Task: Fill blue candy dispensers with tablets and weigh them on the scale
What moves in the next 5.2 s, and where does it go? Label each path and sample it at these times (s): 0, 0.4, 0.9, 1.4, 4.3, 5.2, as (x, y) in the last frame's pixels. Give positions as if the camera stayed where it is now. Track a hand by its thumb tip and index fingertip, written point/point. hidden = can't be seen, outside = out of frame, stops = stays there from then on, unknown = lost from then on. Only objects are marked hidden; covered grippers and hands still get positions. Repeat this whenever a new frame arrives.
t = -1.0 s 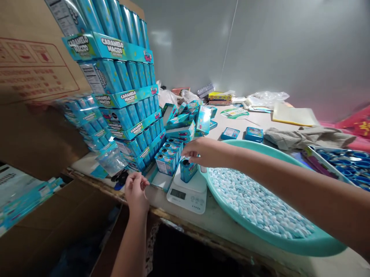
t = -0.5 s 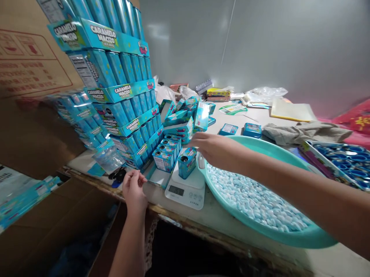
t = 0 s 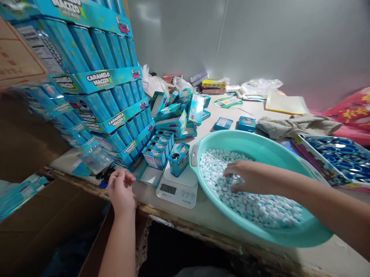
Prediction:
blue candy dispenser: (179, 158) (179, 158) (179, 161) (152, 164) (154, 155) (154, 155)
blue candy dispenser: (223, 124) (223, 124) (223, 124) (223, 124) (214, 158) (218, 169)
left hand: (125, 173)/(125, 173) (127, 173)/(126, 174) (178, 165)/(174, 164) (147, 166)/(142, 168) (236, 153)/(219, 129) (235, 162)/(234, 144)
right hand: (232, 189)/(224, 179) (232, 189)/(224, 178) (234, 181)/(226, 176) (233, 183)/(225, 174) (218, 157)/(208, 161) (268, 120)/(256, 125)

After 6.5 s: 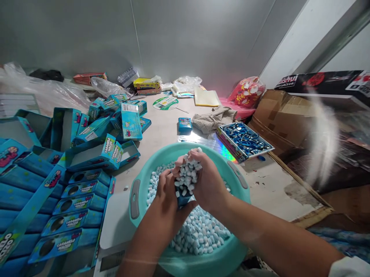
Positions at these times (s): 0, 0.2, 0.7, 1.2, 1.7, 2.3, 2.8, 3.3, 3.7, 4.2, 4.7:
blue candy dispenser: (183, 199) (182, 197) (181, 195) (182, 197) (178, 191) (171, 183) (169, 183) (179, 186) (182, 193) (182, 195) (180, 190)
handful of pale candy tablets: (187, 176) (185, 176) (182, 179) (182, 184) (174, 187) hidden hidden hidden hidden hidden hidden
handful of pale candy tablets: hidden hidden hidden hidden hidden hidden hidden (191, 167) (180, 179) (181, 188) hidden
left hand: (191, 199)/(182, 171) (190, 198)/(180, 170) (191, 196)/(183, 168) (190, 198)/(185, 179) (185, 196)/(172, 184) (183, 192)/(160, 160) (179, 189)/(164, 162) (194, 201)/(175, 165) (194, 200)/(180, 165) (188, 199)/(183, 175) (190, 200)/(184, 187)
right hand: (190, 151)/(192, 161) (192, 152)/(194, 166) (191, 153)/(190, 167) (190, 154)/(178, 163) (178, 166)/(172, 169) (185, 167)/(181, 168) (194, 224)/(184, 200) (180, 158)/(181, 169) (178, 167)/(179, 171) (188, 169)/(180, 179) (196, 163)/(174, 171)

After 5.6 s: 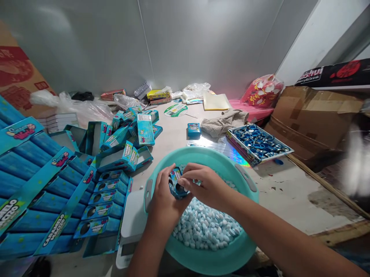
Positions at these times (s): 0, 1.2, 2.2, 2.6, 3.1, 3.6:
blue candy dispenser: (178, 183) (116, 218) (135, 208) (135, 208) (134, 197) (136, 189)
left hand: (188, 189)/(175, 166) (136, 220)/(111, 205) (83, 273)/outside (87, 272)/outside (142, 212)/(126, 181) (147, 195)/(130, 177)
right hand: (179, 179)/(182, 191) (177, 206)/(174, 208) (190, 201)/(191, 207) (184, 193)/(183, 196) (184, 197)/(180, 193) (186, 202)/(180, 194)

